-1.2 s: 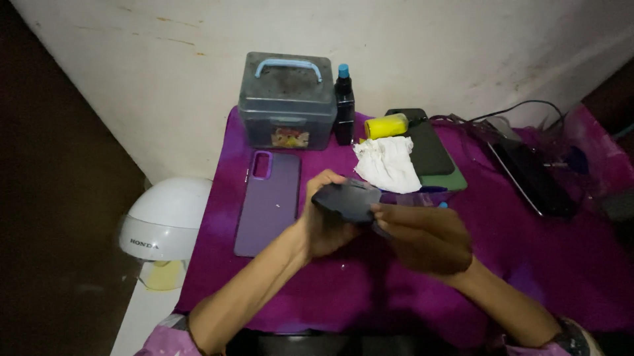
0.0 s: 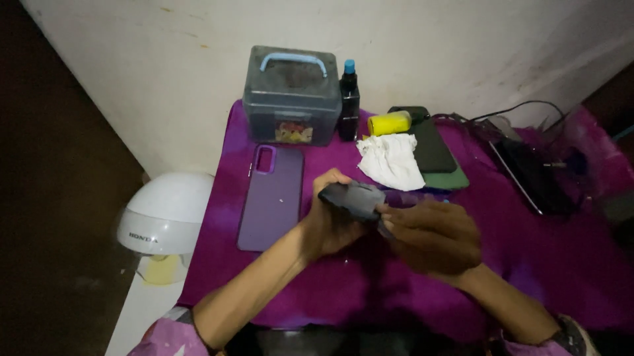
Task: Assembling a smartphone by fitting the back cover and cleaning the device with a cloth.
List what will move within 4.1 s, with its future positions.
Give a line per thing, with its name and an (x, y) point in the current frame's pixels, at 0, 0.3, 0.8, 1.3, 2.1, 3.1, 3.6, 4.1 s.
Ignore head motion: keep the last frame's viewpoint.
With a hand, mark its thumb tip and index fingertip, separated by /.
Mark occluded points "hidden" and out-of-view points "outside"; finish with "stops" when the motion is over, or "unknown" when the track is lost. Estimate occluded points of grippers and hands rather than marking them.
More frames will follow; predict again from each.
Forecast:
small gray-blue cloth: (384, 227) (384, 230) (385, 229) (388, 224) (381, 220) (380, 215) (384, 211) (387, 216)
left hand: (347, 178)/(367, 193) (349, 178)/(373, 192) (347, 172)/(375, 184) (344, 167)/(374, 175) (336, 172)/(370, 172) (351, 161)/(378, 166) (347, 165)/(376, 168) (350, 177)/(379, 179)
right hand: (393, 222)/(390, 227) (396, 225)/(393, 230) (391, 227)/(389, 234) (391, 221)/(389, 229) (384, 228)/(392, 218) (394, 227)/(387, 207) (384, 224)/(388, 203) (394, 218)/(394, 216)

